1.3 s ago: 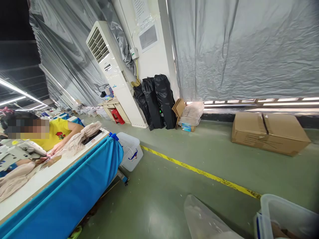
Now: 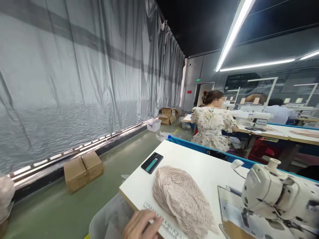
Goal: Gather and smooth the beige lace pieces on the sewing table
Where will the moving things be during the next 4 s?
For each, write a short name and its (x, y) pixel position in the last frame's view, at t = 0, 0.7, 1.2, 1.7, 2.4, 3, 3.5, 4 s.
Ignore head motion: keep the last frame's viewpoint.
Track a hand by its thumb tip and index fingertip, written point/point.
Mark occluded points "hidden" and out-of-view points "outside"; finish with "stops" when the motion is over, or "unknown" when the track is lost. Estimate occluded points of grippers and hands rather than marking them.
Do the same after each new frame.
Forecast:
stack of beige lace pieces: (181, 199) (180, 197) (173, 188) (178, 193) (188, 216) (189, 212) (189, 215) (186, 208)
right hand: (170, 207)/(167, 206) (186, 188)/(184, 180) (181, 187)/(175, 179) (179, 196)/(174, 182) (176, 185)/(161, 185) (187, 189)/(179, 198) (182, 195)/(171, 200) (189, 197)/(176, 196)

